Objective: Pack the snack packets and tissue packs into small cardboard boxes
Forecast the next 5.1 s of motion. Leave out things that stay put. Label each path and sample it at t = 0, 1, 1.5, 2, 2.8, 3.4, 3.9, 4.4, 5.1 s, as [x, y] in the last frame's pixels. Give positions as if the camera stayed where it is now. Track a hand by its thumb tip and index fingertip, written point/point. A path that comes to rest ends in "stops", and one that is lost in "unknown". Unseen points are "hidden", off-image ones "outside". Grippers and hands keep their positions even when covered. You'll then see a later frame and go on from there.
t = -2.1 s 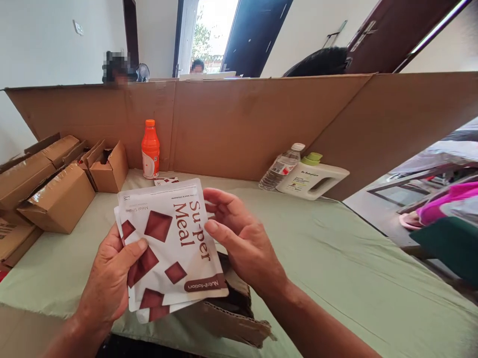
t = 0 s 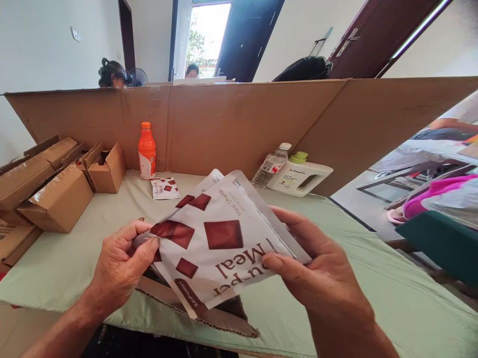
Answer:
stack of white Super Meal packets: [220, 242] [238, 278] [241, 248] [216, 254] [292, 254] [284, 253] [285, 252] [259, 251] [195, 241]
small brown cardboard box: [198, 303] [198, 303] [198, 303] [198, 303] [192, 270] [191, 269] [191, 275] [189, 286] [191, 292]
left hand: [161, 239]/[161, 242] [192, 248]/[195, 251] [187, 229]/[186, 229] [179, 228]/[181, 237] [173, 246]/[185, 250] [180, 250]/[186, 248] [180, 264]/[176, 267] [177, 293]/[176, 290] [166, 296]/[175, 280]
right hand: [261, 251]/[251, 211] [258, 260]/[255, 263] unknown

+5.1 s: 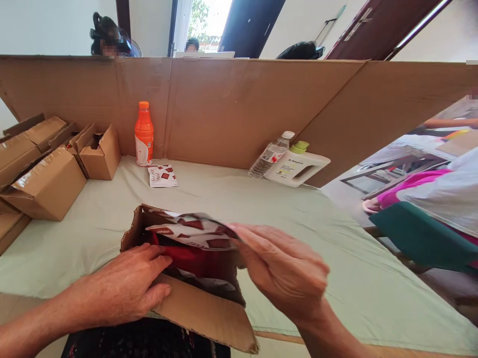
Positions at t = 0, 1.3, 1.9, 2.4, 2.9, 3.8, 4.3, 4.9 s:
stack of white Super Meal packets: [198, 232] [230, 214] [170, 238] [171, 228] [176, 226] [168, 233] [167, 230] [163, 230]
small brown cardboard box: [187, 278] [190, 274] [191, 274] [192, 271] [193, 269] [188, 272] [189, 274] [188, 267]
red tissue pack: [190, 259] [190, 259] [179, 258] [180, 255] [187, 258] [184, 263] [184, 262] [181, 259]
white Super Meal packet: [208, 283] [208, 283] [198, 277] [191, 272] [201, 277] [197, 283] [197, 284] [192, 278]
left hand: [165, 287]/[173, 270] [164, 290]/[171, 261] [169, 326]/[169, 282] [165, 262]/[165, 263] [171, 254]/[166, 256] [173, 262]/[161, 268] [173, 267]/[163, 270] [169, 256]/[181, 253]
right hand: [236, 235]/[217, 233] [239, 220]/[255, 255] [194, 246]/[187, 247] [197, 238]/[191, 241] [202, 237]/[196, 237] [189, 245]/[186, 243] [186, 243]/[186, 243] [177, 243]/[180, 248]

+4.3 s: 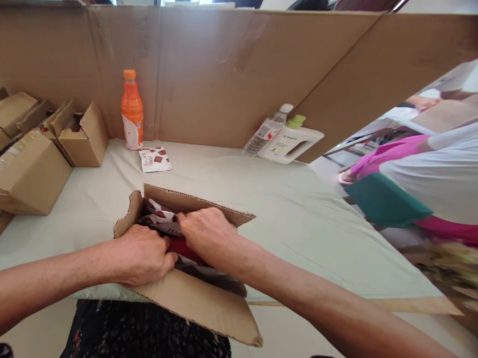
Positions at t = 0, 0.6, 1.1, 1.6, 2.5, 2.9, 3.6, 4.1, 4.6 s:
stack of white Super Meal packets: [162, 218] [158, 218] [170, 222] [179, 224] [185, 222] [185, 222] [171, 220] [184, 220] [184, 220]
small brown cardboard box: [187, 259] [186, 254] [190, 244] [192, 246] [192, 242] [193, 239] [197, 237] [189, 232] [191, 237]
left hand: [171, 256]/[161, 259] [167, 250]/[180, 243] [117, 260]/[127, 243] [132, 249]/[140, 243] [136, 248]/[143, 236] [135, 247]/[145, 232] [148, 237]/[158, 214] [148, 237]/[149, 219] [146, 240]/[148, 221]
right hand: [183, 230]/[183, 230] [174, 230]/[177, 234] [198, 226]/[199, 228] [222, 238]/[219, 247] [246, 245]/[236, 241] [241, 238]/[226, 225] [186, 234]/[174, 234] [253, 232]/[240, 227] [246, 244]/[232, 219]

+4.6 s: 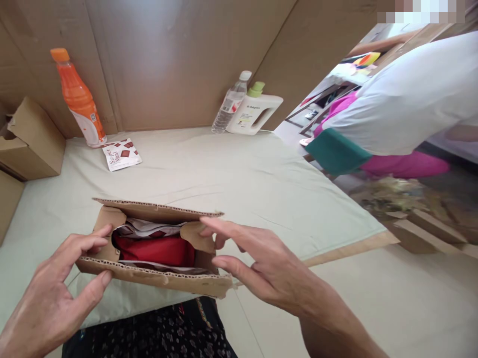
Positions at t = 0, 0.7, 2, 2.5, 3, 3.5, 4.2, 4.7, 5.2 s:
small brown cardboard box: [157, 249] [150, 250] [25, 234] outside [3, 214] [3, 214] [3, 214] [3, 214] [17, 216]
left hand: [105, 268]/[107, 242] [108, 250]/[102, 230] [17, 263]/outside [14, 232]/outside [64, 259]/[56, 247] [68, 252]/[58, 246] [80, 239]/[74, 236] [92, 215]/[87, 207] [91, 213]/[86, 208]
right hand: [212, 247]/[196, 220] [201, 283]/[180, 240] [79, 200]/[58, 190] [51, 191]/[36, 170] [76, 241]/[72, 228] [83, 249]/[80, 234] [90, 212]/[87, 205] [93, 171]/[95, 173] outside/[20, 217]

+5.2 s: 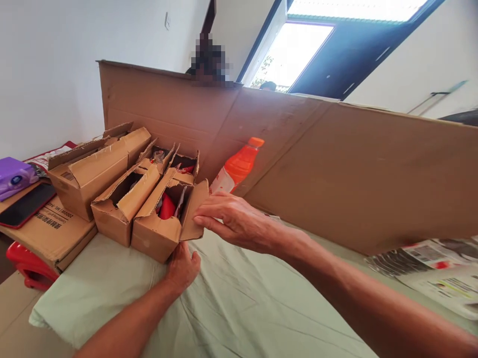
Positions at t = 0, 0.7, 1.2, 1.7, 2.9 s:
stack of white Super Meal packets: hidden [173, 198] [278, 215] [270, 213] hidden
left hand: [198, 250]/[192, 240] [195, 250]/[189, 241] [197, 246]/[190, 235] [193, 246]/[185, 232] [193, 244]/[187, 239]
right hand: [191, 217]/[198, 230] [195, 181]/[185, 185] [294, 166]/[289, 169] [158, 193]/[153, 198] [162, 194]/[163, 199]

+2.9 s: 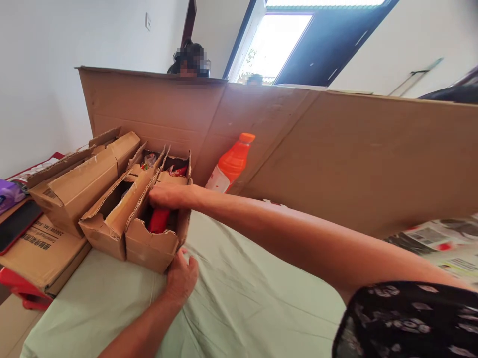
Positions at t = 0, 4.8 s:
small brown cardboard box: [158, 226] [168, 244]
red tissue pack: [159, 219] [249, 256]
left hand: [193, 252]/[187, 245] [205, 255]/[199, 247]
right hand: [157, 203]/[158, 208] [130, 206]/[128, 210]

